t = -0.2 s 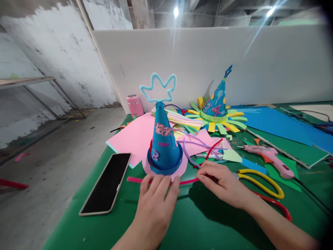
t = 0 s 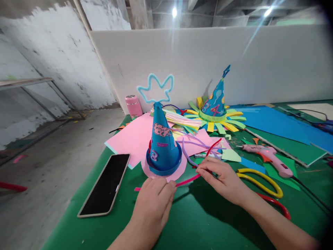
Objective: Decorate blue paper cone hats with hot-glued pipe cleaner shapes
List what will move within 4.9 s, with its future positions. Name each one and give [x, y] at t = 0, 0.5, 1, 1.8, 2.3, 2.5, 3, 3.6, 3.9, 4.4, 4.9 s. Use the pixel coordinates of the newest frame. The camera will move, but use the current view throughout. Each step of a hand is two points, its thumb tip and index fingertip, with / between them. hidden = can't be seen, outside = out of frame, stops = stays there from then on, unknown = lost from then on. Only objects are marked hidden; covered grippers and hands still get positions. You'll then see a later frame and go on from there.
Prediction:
hot pink pipe cleaner: [186, 181] [188, 163] [201, 169] [188, 182] [193, 183] [194, 182] [190, 172] [208, 188] [210, 186] [183, 173] [185, 190]
left hand: [173, 192]/[177, 190] [181, 169]/[185, 179] [185, 173]/[190, 181] [185, 174]/[187, 183] [184, 174]/[188, 183] [185, 174]/[187, 184] [184, 179]/[182, 192] [182, 193]/[180, 205] [180, 183]/[178, 196] [178, 175]/[185, 167] [163, 171]/[169, 175]
right hand: [201, 173]/[198, 178] [196, 160]/[196, 169] [195, 154]/[192, 157] [190, 166]/[190, 172] [191, 164]/[190, 170] [191, 163]/[190, 170] [191, 168]/[194, 178] [195, 182]/[195, 205] [194, 174]/[198, 187] [189, 177]/[186, 175] [201, 219]/[185, 201]

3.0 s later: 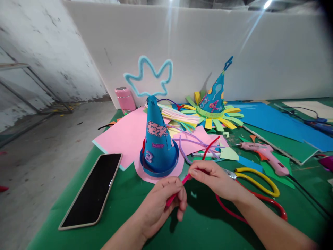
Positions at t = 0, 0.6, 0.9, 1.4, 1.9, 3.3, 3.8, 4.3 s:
hot pink pipe cleaner: [189, 177] [211, 197] [213, 195] [182, 179] [187, 206] [195, 198] [184, 182] [216, 192]
left hand: [182, 184]/[181, 200] [182, 206]/[179, 220] [179, 192]/[177, 207] [176, 183]/[184, 171] [159, 181]/[166, 187] [177, 182]/[187, 193] [177, 182]/[188, 177] [167, 173]/[176, 180]
right hand: [190, 172]/[193, 182] [196, 189]/[196, 216] [195, 180]/[199, 195] [189, 183]/[185, 180] [205, 239]/[185, 214] [192, 195]/[190, 171] [189, 182]/[181, 172] [206, 178]/[214, 190]

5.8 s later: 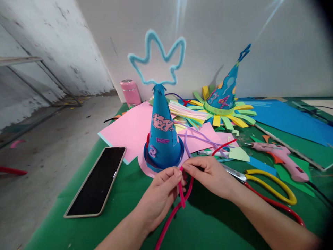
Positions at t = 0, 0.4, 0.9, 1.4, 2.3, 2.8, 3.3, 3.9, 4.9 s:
hot pink pipe cleaner: [187, 193] [187, 194] [202, 195] [194, 197] [187, 193] [185, 187] [183, 187] [181, 184] [190, 190]
left hand: [183, 173]/[180, 183] [181, 171]/[181, 181] [187, 176]/[186, 189] [189, 178]/[186, 186] [189, 179]/[188, 183] [190, 181]/[189, 178] [188, 177]/[184, 182] [186, 176]/[183, 180] [194, 183]/[187, 191]
right hand: [186, 168]/[186, 182] [186, 167]/[186, 177] [187, 169]/[191, 175] [186, 166]/[190, 174] [186, 163]/[190, 171] [186, 167]/[188, 172] [188, 164]/[191, 171] [187, 166]/[190, 173] [192, 162]/[196, 171]

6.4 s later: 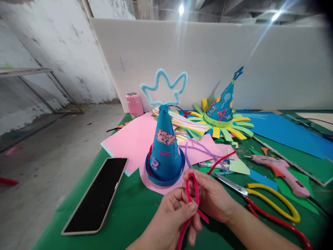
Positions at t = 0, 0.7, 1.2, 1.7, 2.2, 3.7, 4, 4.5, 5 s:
hot pink pipe cleaner: [193, 199] [194, 200] [194, 200] [193, 199] [191, 200] [192, 202] [185, 207] [183, 215] [186, 227]
left hand: [196, 203]/[191, 209] [198, 202]/[191, 209] [198, 203]/[191, 209] [198, 201]/[191, 208] [195, 197]/[190, 205] [190, 190]/[186, 198] [185, 187]/[182, 196] [185, 190]/[182, 203] [188, 197]/[188, 205]
right hand: [192, 174]/[187, 179] [192, 174]/[188, 181] [192, 174]/[190, 182] [192, 172]/[189, 180] [190, 175]/[191, 180] [186, 182]/[191, 188] [187, 184]/[192, 191] [188, 185]/[191, 191] [189, 190]/[188, 194]

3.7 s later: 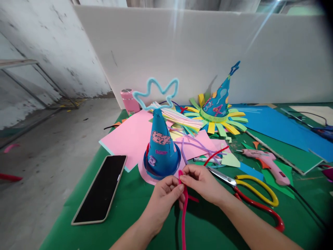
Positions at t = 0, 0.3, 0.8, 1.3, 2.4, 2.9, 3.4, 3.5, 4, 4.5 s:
hot pink pipe cleaner: [185, 194] [179, 199] [177, 206] [179, 216] [180, 218] [180, 216] [182, 204] [182, 202] stops
left hand: [184, 184]/[181, 192] [180, 182]/[177, 190] [180, 184]/[177, 196] [181, 191]/[181, 198] [184, 197]/[181, 201] [184, 194]/[180, 200] [186, 192]/[181, 196] [184, 188]/[180, 193] [183, 189]/[179, 192] [183, 195]/[179, 193]
right hand: [181, 178]/[185, 183] [181, 179]/[185, 186] [181, 181]/[185, 185] [182, 185]/[182, 188] [181, 187]/[182, 191] [180, 184]/[181, 189] [185, 177]/[187, 181] [186, 175]/[188, 179] stops

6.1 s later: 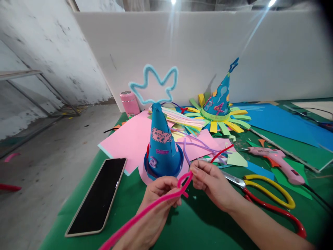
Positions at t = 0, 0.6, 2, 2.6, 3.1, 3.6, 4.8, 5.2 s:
hot pink pipe cleaner: [180, 192] [191, 201] [186, 197] [183, 196] [181, 192] [187, 196] [192, 201] [192, 202]
left hand: [184, 190]/[180, 191] [191, 193]/[192, 196] [182, 180]/[182, 189] [189, 187]/[190, 191] [186, 185]/[183, 192] [196, 197]/[190, 204] [203, 202]/[196, 213] [202, 203]/[195, 213]
right hand: [192, 169]/[194, 177] [195, 173]/[199, 179] [188, 183]/[195, 192] [187, 183]/[189, 191] [191, 168]/[184, 167] [189, 172]/[182, 180] [191, 174]/[187, 185] [191, 175]/[187, 185]

